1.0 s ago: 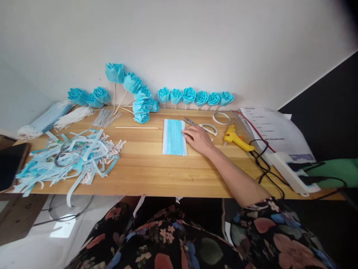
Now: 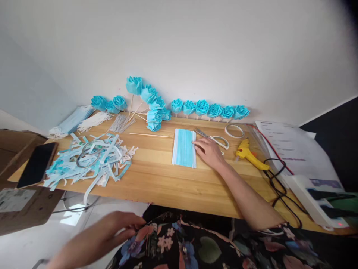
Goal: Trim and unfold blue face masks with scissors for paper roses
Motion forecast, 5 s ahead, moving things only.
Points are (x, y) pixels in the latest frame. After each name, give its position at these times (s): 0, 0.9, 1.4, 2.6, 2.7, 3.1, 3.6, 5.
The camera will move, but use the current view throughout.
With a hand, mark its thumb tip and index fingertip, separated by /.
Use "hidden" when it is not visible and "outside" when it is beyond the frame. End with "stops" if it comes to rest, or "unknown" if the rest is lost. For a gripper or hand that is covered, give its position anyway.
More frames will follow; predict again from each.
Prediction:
blue mask rose on a stick: (99, 102) (99, 101) (103, 87) (97, 101) stops
blue mask rose on a stick: (119, 103) (119, 103) (119, 103) (119, 103) (119, 103) (122, 101) (117, 90) (119, 96)
left hand: (137, 229)/(146, 221) (111, 108)/(110, 106) (100, 92)/(99, 89) unknown

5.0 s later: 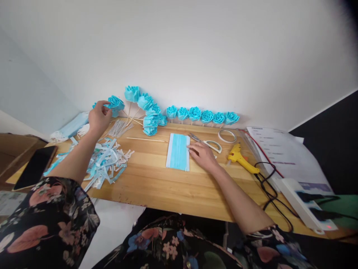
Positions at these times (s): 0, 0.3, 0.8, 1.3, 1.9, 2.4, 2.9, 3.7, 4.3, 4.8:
blue mask rose on a stick: (95, 106) (96, 106) (98, 107) (105, 103) (106, 102) (107, 94) (108, 100) (100, 108) (96, 96) (94, 108)
left hand: (109, 111)/(109, 104) (102, 112)/(102, 105) (111, 113)/(110, 111) (107, 106)/(108, 105) (105, 109)/(107, 107) (102, 98)/(105, 96) (107, 106)/(109, 105) (105, 113)/(98, 107) (99, 103)/(95, 97) (97, 111)/(92, 109)

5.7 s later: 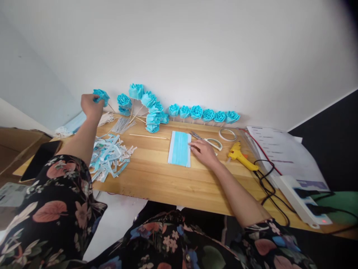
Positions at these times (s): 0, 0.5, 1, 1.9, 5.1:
blue mask rose on a stick: (101, 97) (105, 98) (110, 100) (115, 103) hidden
left hand: (102, 101)/(99, 97) (107, 102)/(104, 97) (102, 107)/(99, 98) (118, 120)/(118, 114) unknown

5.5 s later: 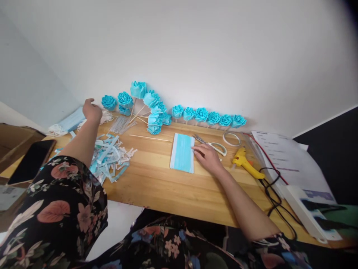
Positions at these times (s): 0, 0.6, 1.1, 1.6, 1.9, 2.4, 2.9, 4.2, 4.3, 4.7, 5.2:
blue mask rose on a stick: (109, 102) (109, 102) (112, 98) (111, 96) (112, 96) (109, 103) (109, 102) (101, 100) stops
blue mask rose on a stick: (125, 109) (126, 111) (120, 108) (113, 105) (117, 106) (124, 109) (124, 109) (116, 105) (117, 105) (120, 107) hidden

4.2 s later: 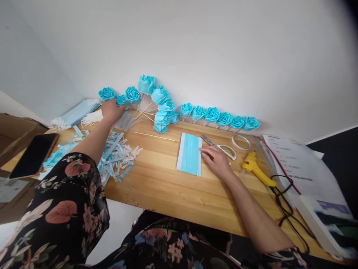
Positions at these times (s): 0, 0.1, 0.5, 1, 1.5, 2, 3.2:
left hand: (125, 105)/(119, 105) (127, 106)/(120, 105) (120, 100)/(116, 95) (138, 102)/(130, 82) (134, 100)/(124, 86) (133, 101)/(126, 92) (134, 104)/(131, 95)

